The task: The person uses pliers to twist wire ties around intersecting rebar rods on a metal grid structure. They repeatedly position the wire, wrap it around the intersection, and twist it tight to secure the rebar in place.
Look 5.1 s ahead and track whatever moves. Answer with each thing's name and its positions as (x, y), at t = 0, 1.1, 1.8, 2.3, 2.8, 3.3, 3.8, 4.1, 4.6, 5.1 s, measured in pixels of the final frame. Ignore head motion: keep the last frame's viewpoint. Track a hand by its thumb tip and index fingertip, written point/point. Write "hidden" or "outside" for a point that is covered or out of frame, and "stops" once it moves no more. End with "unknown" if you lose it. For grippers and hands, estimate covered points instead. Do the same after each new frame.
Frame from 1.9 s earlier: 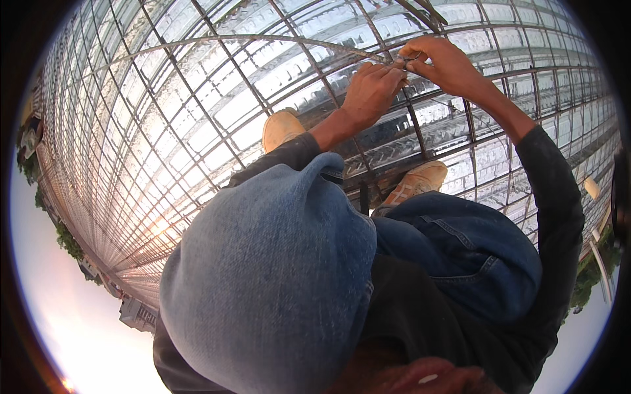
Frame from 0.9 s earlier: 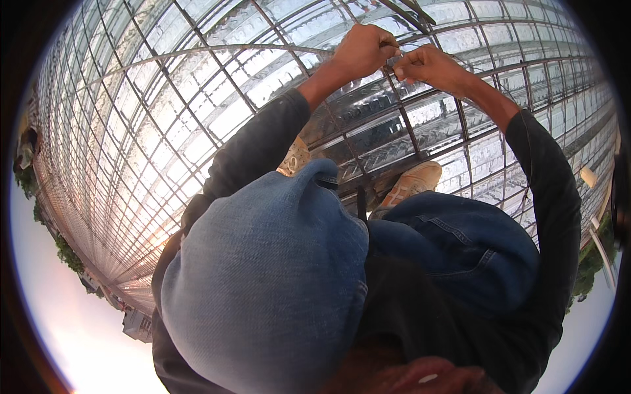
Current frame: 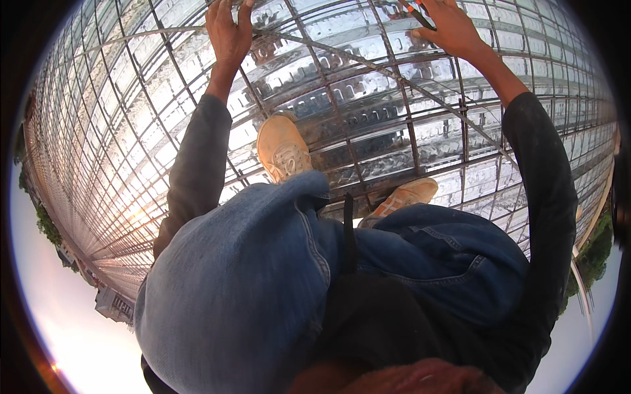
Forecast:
long pliers with black and orange handles: (414, 14) (448, 104) (442, 95) (434, 108) (441, 88) (458, 119) (457, 114) (444, 91) (443, 84) (445, 76)
thin wire tie: (398, 77) (409, 89) (409, 91) (406, 90) (405, 88) (420, 101) (418, 98) (408, 90) stops
left hand: (242, 5)/outside outside stops
right hand: (414, 30)/outside (475, 125)/(466, 102) (462, 110)/(464, 103) (433, 123)/(444, 127) (477, 104)/(466, 77) (476, 138)/(481, 133) (484, 133)/(481, 121) (475, 105)/(471, 94) (485, 126)/(488, 97) (496, 86)/(474, 56)

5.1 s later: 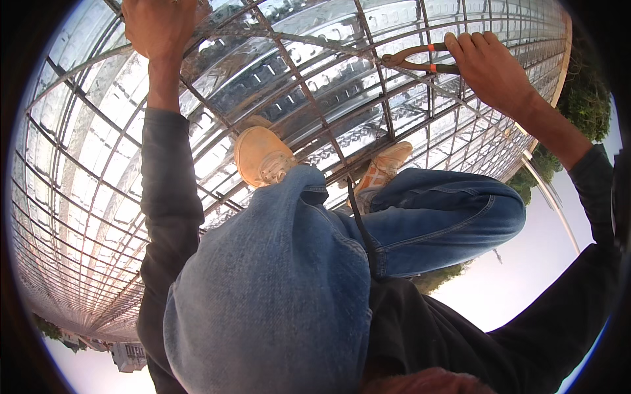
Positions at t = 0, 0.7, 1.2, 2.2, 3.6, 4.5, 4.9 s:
long pliers with black and orange handles: (430, 58) (429, 56) (435, 68) (438, 65) (434, 50) (424, 44) (423, 47)
left hand: outside outside outside outside outside (382, 85)/(369, 73) (375, 67)/(372, 68)
right hand: (476, 66)/(456, 37) (454, 62)/(471, 63) (455, 76)/(466, 78) (461, 94)/(473, 89) (471, 40)/(459, 28) (463, 41)/(467, 40) (468, 65)/(471, 56)

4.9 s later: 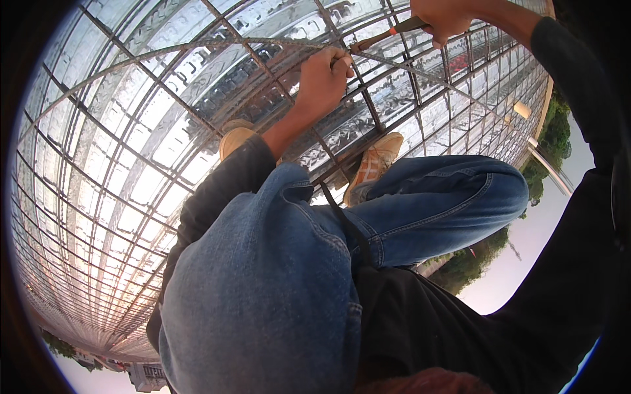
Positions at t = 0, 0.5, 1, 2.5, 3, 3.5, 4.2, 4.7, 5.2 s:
long pliers with black and orange handles: (391, 32) (401, 40) (400, 30) (402, 96) (400, 97) (459, 28) (418, 2) (434, 27) (434, 27)
thin wire tie: hidden hidden hidden (354, 82) (366, 89) (330, 72) (358, 75) (379, 79) (411, 82)
left hand: (347, 59)/(347, 61) (351, 49)/(348, 46) (355, 57)/(349, 46) (342, 81)/(346, 76) (359, 83)/(353, 89) (328, 78)/(321, 98) (343, 78)/(350, 89) (362, 82)/(366, 90) (385, 98)/(385, 109)
right hand: (438, 39)/(442, 31) (434, 68)/(451, 57) (440, 26)/(433, 22) (446, 100)/(448, 99) (453, 95)/(456, 93) (497, 60)/(496, 54) (434, 27)/(430, 12) (402, 80)/(396, 73) (437, 70)/(427, 59)

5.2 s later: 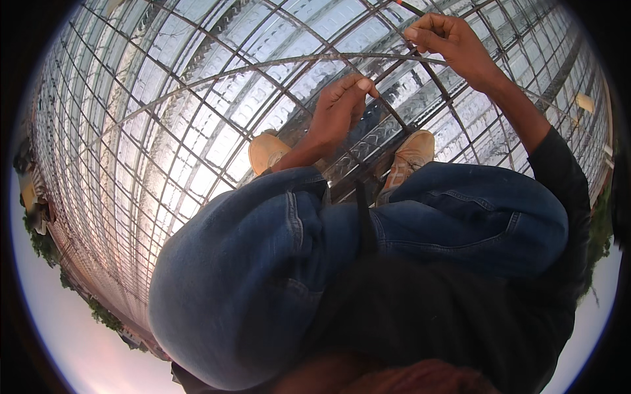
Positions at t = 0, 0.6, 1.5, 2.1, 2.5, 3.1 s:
thin wire tie: (391, 61) (397, 77) (404, 97) hidden hidden hidden
left hand: (363, 82)/(373, 95) (321, 58)/(336, 60) (401, 87)/(406, 95) (238, 109)/(234, 98) (352, 40)/(343, 34) (389, 50)/(379, 54)
right hand: (411, 39)/(410, 36) (389, 129)/(399, 145) (409, 107)/(405, 95) (420, 111)/(415, 108) (405, 87)/(403, 89) (398, 81)/(397, 80)

